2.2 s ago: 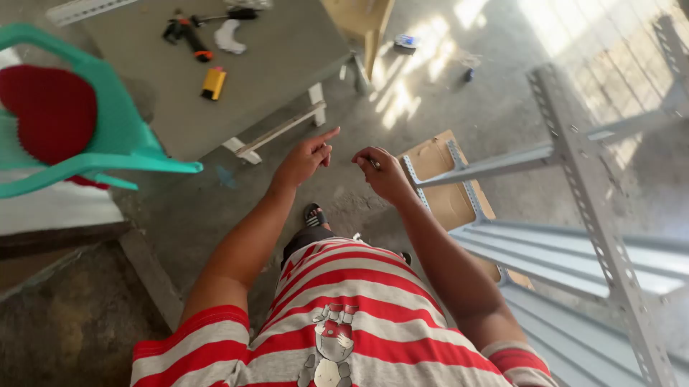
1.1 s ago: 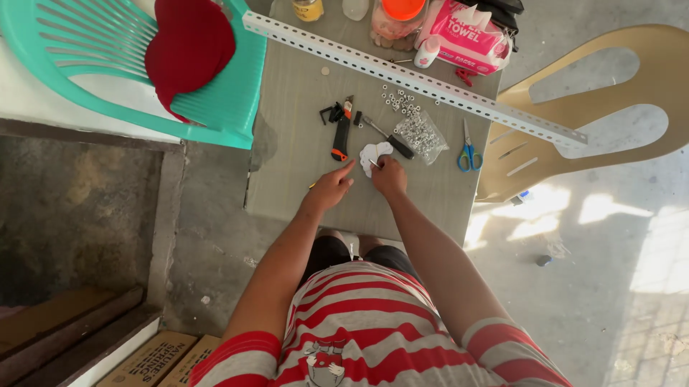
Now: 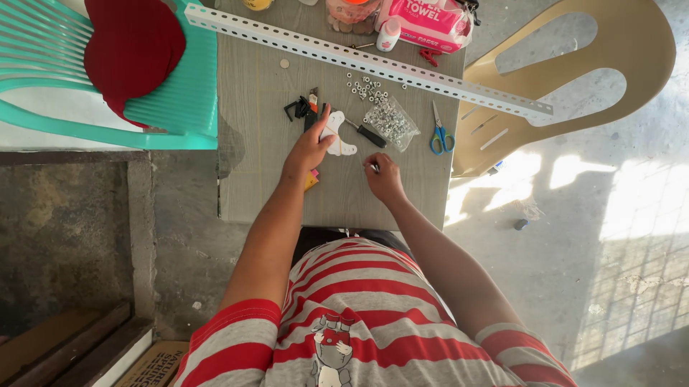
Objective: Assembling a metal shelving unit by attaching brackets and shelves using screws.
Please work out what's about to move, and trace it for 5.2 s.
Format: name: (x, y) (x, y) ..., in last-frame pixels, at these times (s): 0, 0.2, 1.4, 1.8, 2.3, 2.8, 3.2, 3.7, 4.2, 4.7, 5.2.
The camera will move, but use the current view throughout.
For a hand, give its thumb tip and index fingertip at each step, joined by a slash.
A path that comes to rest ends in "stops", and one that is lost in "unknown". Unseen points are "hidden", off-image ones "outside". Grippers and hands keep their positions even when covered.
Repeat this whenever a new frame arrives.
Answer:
white corner bracket: (336, 134) (338, 140) (341, 139) (341, 149) (345, 151) (396, 183) (654, 200) outside outside outside outside
stack of white corner brackets: (336, 134) (338, 140) (342, 138) (346, 145) (365, 138) (365, 124) (365, 124) (365, 124) hidden hidden hidden
small metal socket wrench: (375, 167) (365, 162) (361, 152) (374, 155) (387, 148) (420, 174) (647, 264) outside outside outside outside
left hand: (335, 137)/(326, 103) (338, 144)/(324, 108) (342, 146)/(332, 113) (337, 149)/(341, 119) (339, 146)/(350, 125) (379, 175)/(401, 155) (527, 169)/(564, 141) (686, 150)/outside outside outside outside
right hand: (367, 164)/(367, 162) (351, 157)/(360, 155) (349, 152)/(354, 143) (356, 159)/(354, 153) (377, 149)/(375, 143) (407, 165)/(403, 162) (633, 215)/(653, 193) outside outside outside outside

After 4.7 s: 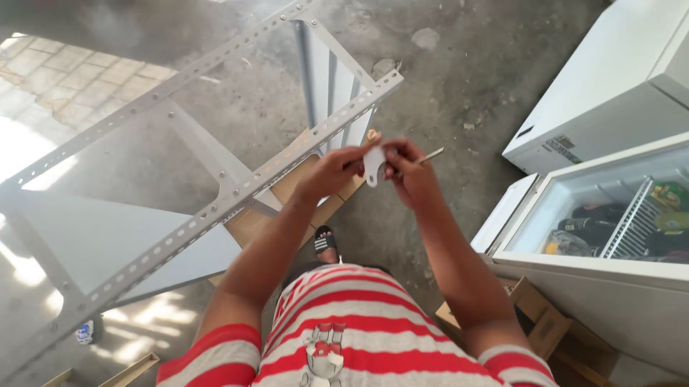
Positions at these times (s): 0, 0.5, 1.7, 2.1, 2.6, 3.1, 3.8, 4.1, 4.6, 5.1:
white corner bracket: (374, 163) (410, 73) (409, 83) (409, 86) (410, 64) (410, 81) (415, 95) (417, 91) stops
small metal socket wrench: (430, 156) (450, 48) hidden (415, 78) (443, 14) (451, 36) (436, 60) (434, 60) (431, 61) (435, 54)
left hand: (361, 166)/(379, 137) (382, 105)/(391, 62) (413, 100)/(393, 38) (413, 110)/(388, 49) (413, 100)/(387, 53) (407, 94)/(394, 57) (411, 108)/(398, 64) (418, 105)/(411, 54) (411, 105)/(402, 53) (390, 95)/(393, 51)
right hand: (390, 152)/(386, 146) (415, 53)/(414, 46) (403, 78)/(396, 69) (405, 81)/(399, 71) (412, 38)/(401, 40) (417, 62)/(414, 63) (424, 78)/(418, 83) (419, 77)/(415, 82) (414, 76)/(408, 79) (413, 65)/(407, 64)

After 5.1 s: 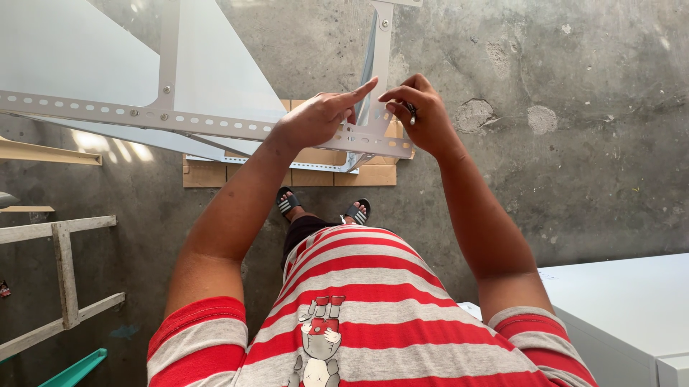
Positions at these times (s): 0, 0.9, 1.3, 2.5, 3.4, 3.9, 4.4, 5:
white corner bracket: (374, 125) (369, 131) (370, 130) hidden (358, 110) (356, 115) (359, 110) (360, 110)
small metal socket wrench: (410, 113) (399, 111) (401, 110) (395, 151) (421, 140) (414, 142) stops
left hand: (348, 112)/(376, 76) (354, 132)/(382, 94) (356, 134)/(385, 98) (365, 120)/(399, 65) (360, 114)/(392, 84) (355, 117)/(384, 89) (358, 114)/(392, 89) (359, 115)/(394, 84)
right hand: (387, 105)/(381, 99) (377, 113)/(379, 107) (378, 110)/(378, 106) (375, 118)/(377, 110) (405, 107)/(412, 108) (399, 107)/(403, 107) stops

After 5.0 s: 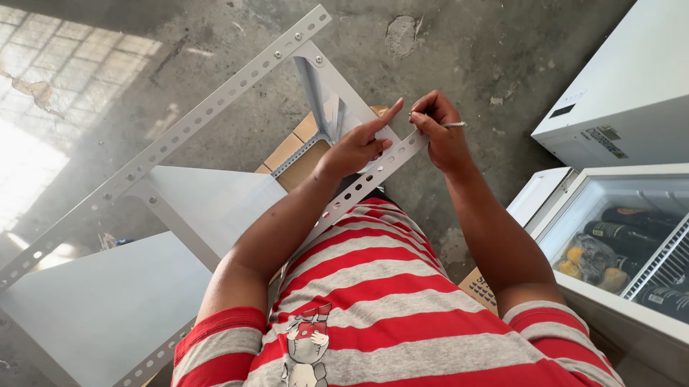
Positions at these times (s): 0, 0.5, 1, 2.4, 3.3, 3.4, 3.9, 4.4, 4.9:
small metal socket wrench: (450, 125) (451, 127) (450, 134) (435, 163) (426, 169) (423, 170) (426, 173) (428, 179) (423, 180)
small silver screw: (410, 115) (410, 113) (410, 122) (399, 144) (399, 144) (398, 144) (400, 146) hidden hidden
right hand: (416, 115)/(418, 112) (416, 115)/(419, 111) (416, 125)/(419, 121) (406, 148)/(401, 139) (406, 147)/(405, 144) (404, 147)/(406, 143) (403, 150)/(407, 148) (401, 160)/(396, 145) (403, 154)/(396, 141)

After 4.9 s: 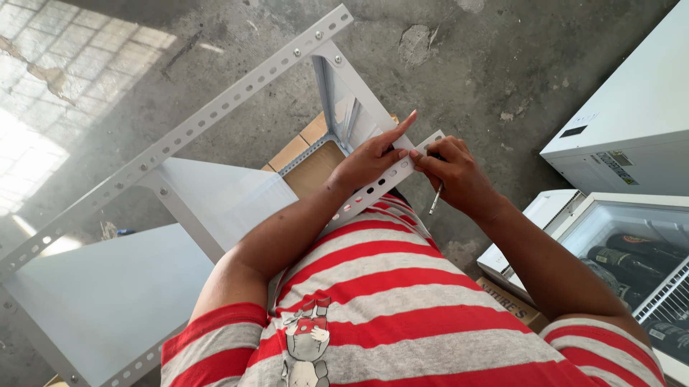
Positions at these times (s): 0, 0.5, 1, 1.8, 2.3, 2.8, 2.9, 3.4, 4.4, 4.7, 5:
white corner bracket: (405, 145) (404, 145) (408, 145) (420, 140) hidden hidden hidden hidden hidden hidden hidden
small metal socket wrench: (436, 197) (440, 177) (423, 175) (437, 180) (432, 171) (406, 176) (406, 175) (417, 164) (422, 165) (448, 160) (445, 161)
left hand: (407, 153)/(414, 111) (406, 154)/(415, 110) (406, 152)/(415, 108) (399, 141)/(413, 108) (396, 139)/(406, 114) (395, 139)/(404, 114) (395, 139)/(405, 114) (404, 140)/(415, 115) (405, 144)/(415, 117) (412, 149)/(420, 114) (408, 150)/(418, 117)
right hand: (417, 170)/(410, 157) (417, 158)/(414, 151) (420, 155)/(425, 153) (432, 159)/(414, 147) (413, 154)/(426, 142) (393, 159)/(405, 144) (393, 157)/(404, 141) (397, 155)/(403, 141) (406, 158)/(408, 152) (443, 139)/(425, 142) (432, 138)/(421, 135)

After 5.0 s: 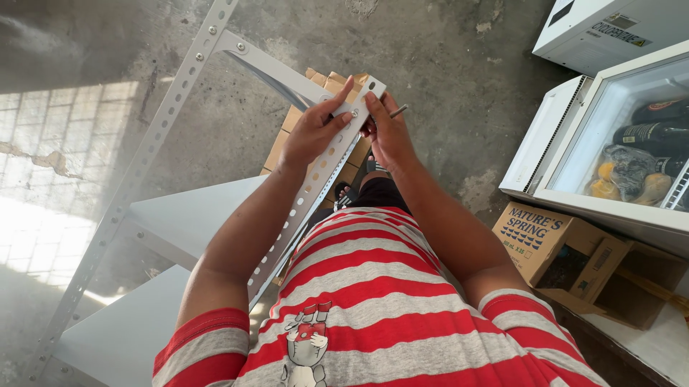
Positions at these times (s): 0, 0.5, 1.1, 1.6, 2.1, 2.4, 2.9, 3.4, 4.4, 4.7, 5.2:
white corner bracket: hidden hidden (339, 115) (339, 115) (325, 135) stops
small metal socket wrench: (395, 113) (385, 128) (385, 134) (390, 136) (407, 121) (342, 92) (199, 28) (187, 47) (182, 45) (186, 71) (202, 67)
left hand: (351, 116)/(349, 78) (346, 115)/(347, 80) (346, 118)/(345, 81) (342, 118)/(338, 78) (301, 108)/(288, 66) (268, 88)/(242, 47) (252, 79)/(199, 58) (271, 86)/(218, 70) stops
right hand: (372, 95)/(363, 95) (362, 118)/(349, 114) (363, 122)/(352, 119) (368, 124)/(354, 120) (390, 100)/(374, 101) (371, 23)/(379, 45) (223, 51)/(224, 41) (224, 53)/(222, 45) (220, 56)/(220, 41) (220, 59)/(219, 54) (220, 56)/(223, 46)

